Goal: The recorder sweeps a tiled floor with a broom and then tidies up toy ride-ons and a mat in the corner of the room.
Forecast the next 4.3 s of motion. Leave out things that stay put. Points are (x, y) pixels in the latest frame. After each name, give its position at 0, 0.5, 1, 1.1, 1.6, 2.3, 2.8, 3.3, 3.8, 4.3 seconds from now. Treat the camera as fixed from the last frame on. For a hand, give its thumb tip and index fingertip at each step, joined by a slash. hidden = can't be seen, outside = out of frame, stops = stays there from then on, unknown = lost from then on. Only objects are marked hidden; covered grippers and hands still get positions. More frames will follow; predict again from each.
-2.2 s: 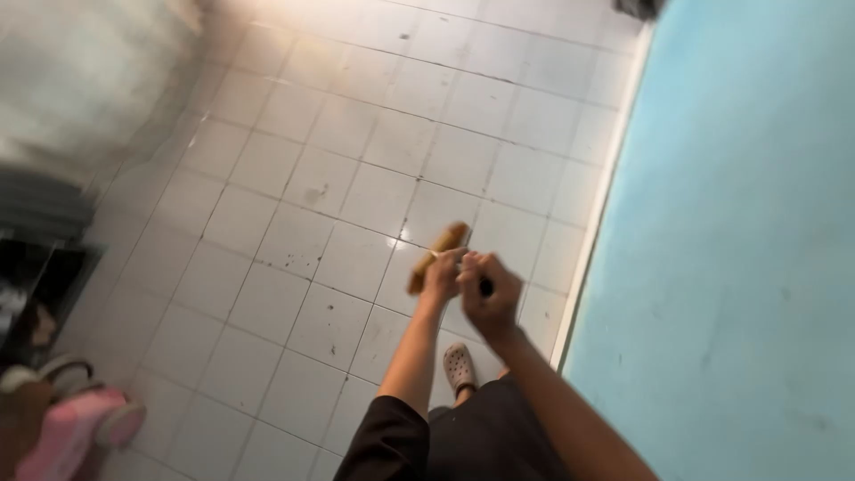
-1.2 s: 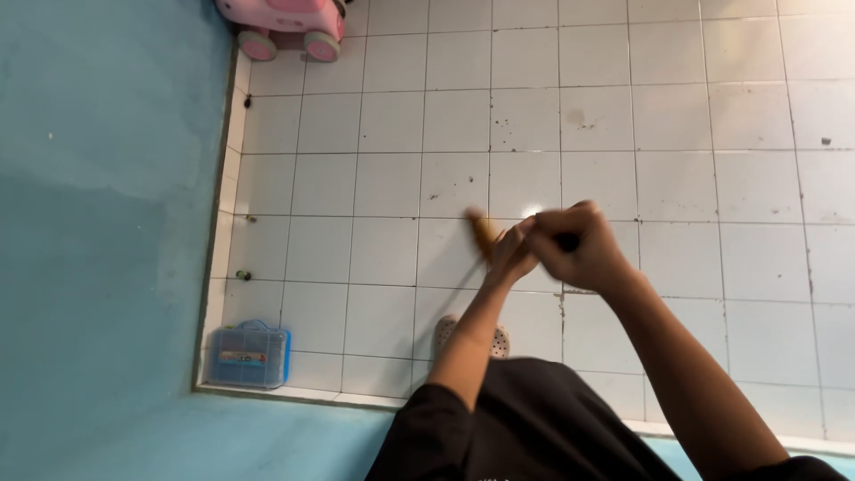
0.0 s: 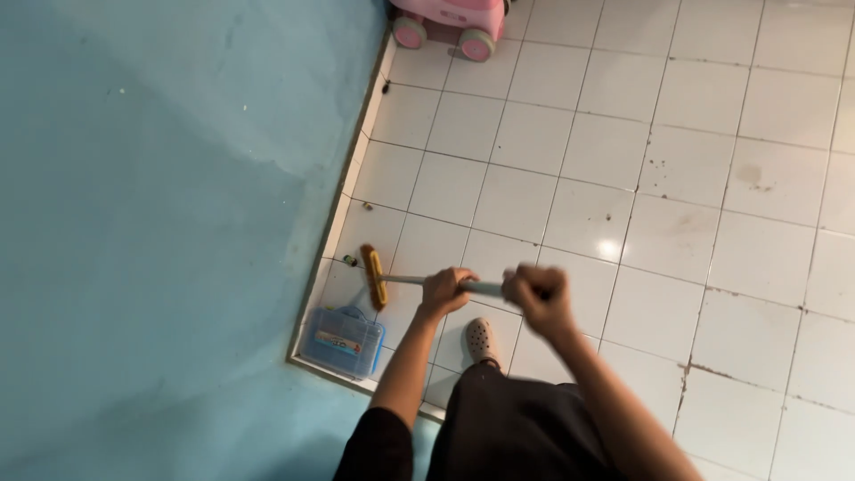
yellow broom with metal handle: (427, 281) (524, 154) (479, 114) (479, 63) outside (331, 30) outside outside outside outside
left hand: (467, 286)/(476, 277) (544, 181)/(557, 153) (525, 132)/(527, 123) (535, 85)/(539, 80) (405, 23)/(415, 23) (362, 66)/(372, 67) (429, 39)/(435, 40) (435, 20)/(441, 16) outside outside
right hand: (511, 275)/(532, 302) (526, 113)/(524, 130) (509, 67)/(514, 87) (504, 1)/(513, 20) outside outside outside outside outside outside

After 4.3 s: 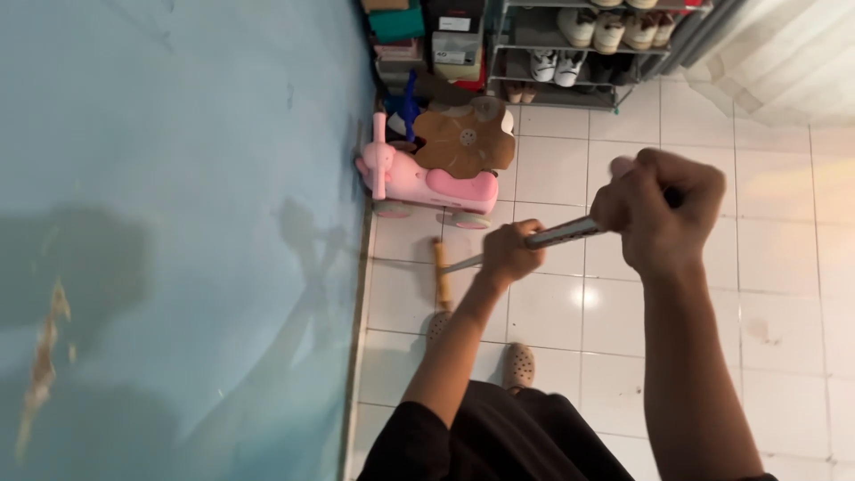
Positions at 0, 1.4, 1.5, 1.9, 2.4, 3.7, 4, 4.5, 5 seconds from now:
yellow broom with metal handle: (528, 242) (707, 372) (681, 389) outside outside outside outside outside outside
left hand: (541, 238)/(545, 236) (701, 361)/(691, 363) (684, 383)/(675, 385) outside/(842, 465) outside outside outside outside outside
right hand: (610, 160)/(618, 207) outside outside/(850, 457) outside outside outside outside outside outside

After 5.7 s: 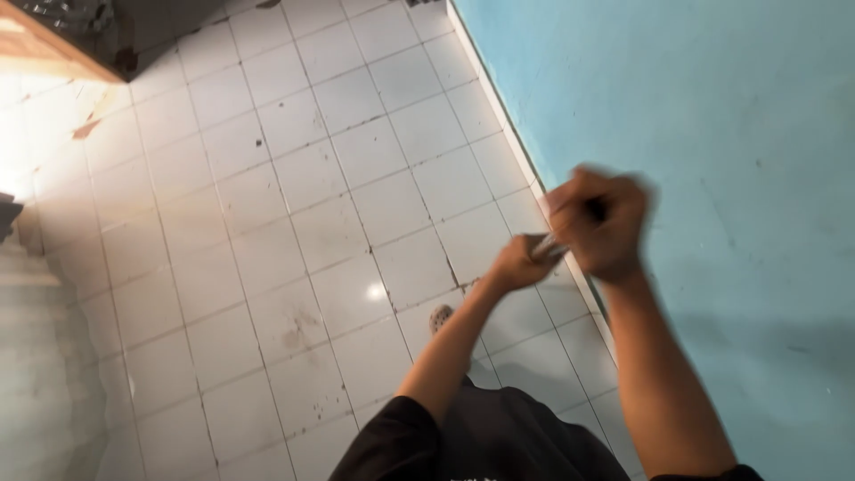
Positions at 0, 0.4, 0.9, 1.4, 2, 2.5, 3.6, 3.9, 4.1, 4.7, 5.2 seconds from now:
yellow broom with metal handle: (545, 249) (407, 199) (525, 82) (432, 6) outside outside outside outside outside outside outside
left hand: (543, 257)/(546, 243) (445, 226)/(445, 209) (521, 120)/(517, 111) (450, 38)/(450, 22) (362, 23)/(363, 19) outside outside outside outside outside outside
right hand: (550, 203)/(562, 226) (469, 202)/(470, 210) (495, 19)/(516, 33) outside outside outside outside outside outside outside outside

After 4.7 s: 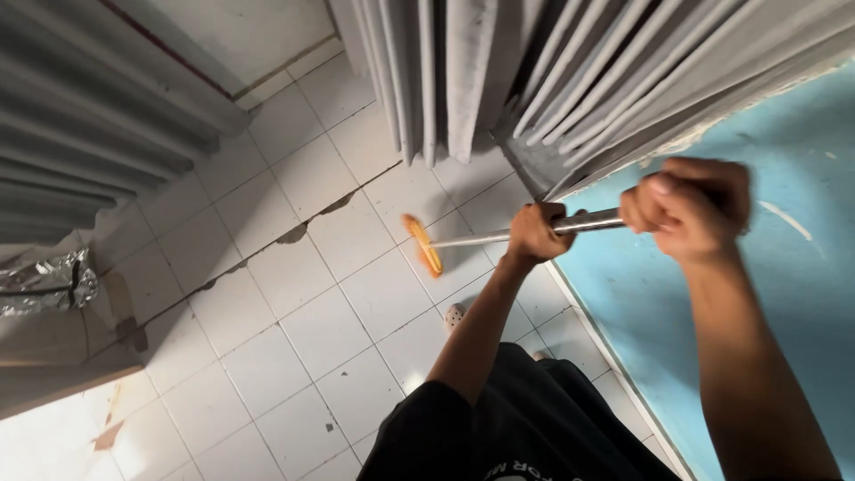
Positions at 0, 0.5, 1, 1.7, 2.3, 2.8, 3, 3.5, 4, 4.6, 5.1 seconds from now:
yellow broom with metal handle: (548, 228) (573, 252) (424, 305) (381, 245) (419, 40) (324, 150) outside (300, 14) outside outside outside
left hand: (579, 218)/(550, 238) (602, 243)/(567, 263) (469, 292)/(458, 296) (424, 235)/(418, 236) (482, 72)/(477, 66) (379, 150)/(374, 154) (401, 19)/(398, 35) (355, 29)/(351, 37) outside outside outside
right hand: (666, 183)/(661, 192) (720, 219)/(739, 240) (498, 271)/(513, 287) (421, 194)/(446, 210) (429, 8)/(441, 18) (385, 44)/(400, 58) outside outside outside outside outside

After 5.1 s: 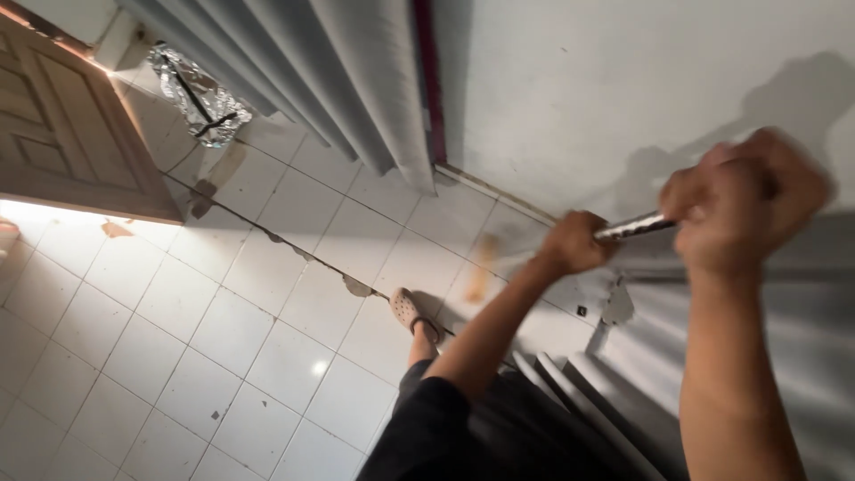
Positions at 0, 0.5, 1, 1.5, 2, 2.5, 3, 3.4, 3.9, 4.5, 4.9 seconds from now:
yellow broom with metal handle: (601, 235) (372, 220) (267, 144) (222, 116) (243, 112) (132, 4) outside (12, 41) outside outside outside
silver foil bag with black tape: (199, 96) (199, 96) (199, 96) (199, 96) (199, 96) (199, 96) (199, 96) outside (196, 254) stops
left hand: (614, 241)/(600, 246) (425, 223)/(424, 214) (349, 163)/(341, 164) (291, 125)/(294, 110) (305, 108)/(307, 114) (209, 3)/(215, 15) outside (103, 41)/(103, 29) outside/(95, 6) outside outside
right hand: (537, 267)/(530, 277) (419, 178)/(426, 197) (245, 177)/(258, 184) (150, 34)/(163, 52) outside outside outside outside outside outside outside

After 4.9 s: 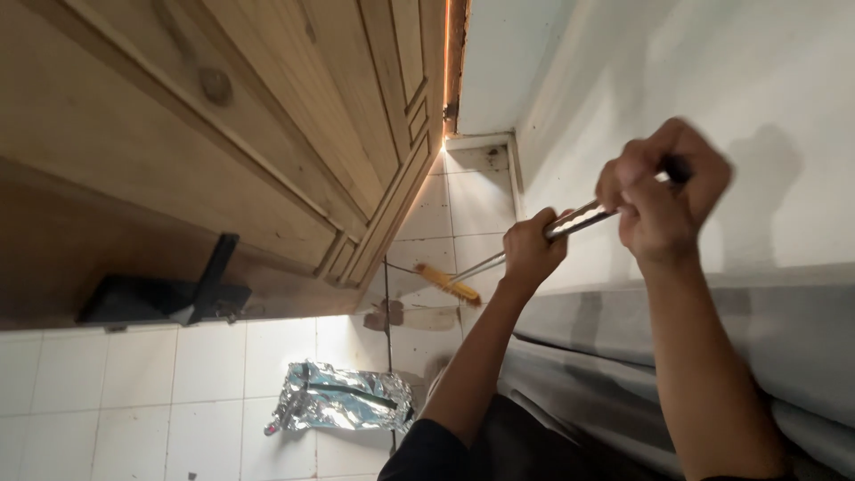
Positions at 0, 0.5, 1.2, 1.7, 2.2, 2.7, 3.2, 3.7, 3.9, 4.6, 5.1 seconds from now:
yellow broom with metal handle: (541, 235) (459, 158) (491, 91) (492, 128) (520, 220) (585, 335) (533, 385) (420, 394) (422, 405) (437, 451) outside
left hand: (567, 222)/(553, 233) (499, 167)/(498, 177) (511, 115)/(506, 112) (510, 150)/(503, 150) (543, 228)/(535, 225) (606, 321)/(606, 302) (559, 356)/(558, 347) (453, 360)/(449, 360) (463, 370)/(453, 369) (495, 455)/(494, 438) outside
right hand: (624, 169)/(638, 174) (489, 130)/(497, 152) (513, 3)/(523, 28) (528, 29)/(541, 56) (592, 143)/(602, 170) (674, 301)/(685, 338) (629, 362)/(647, 397) (471, 374)/(484, 403) (441, 439)/(446, 456) outside outside

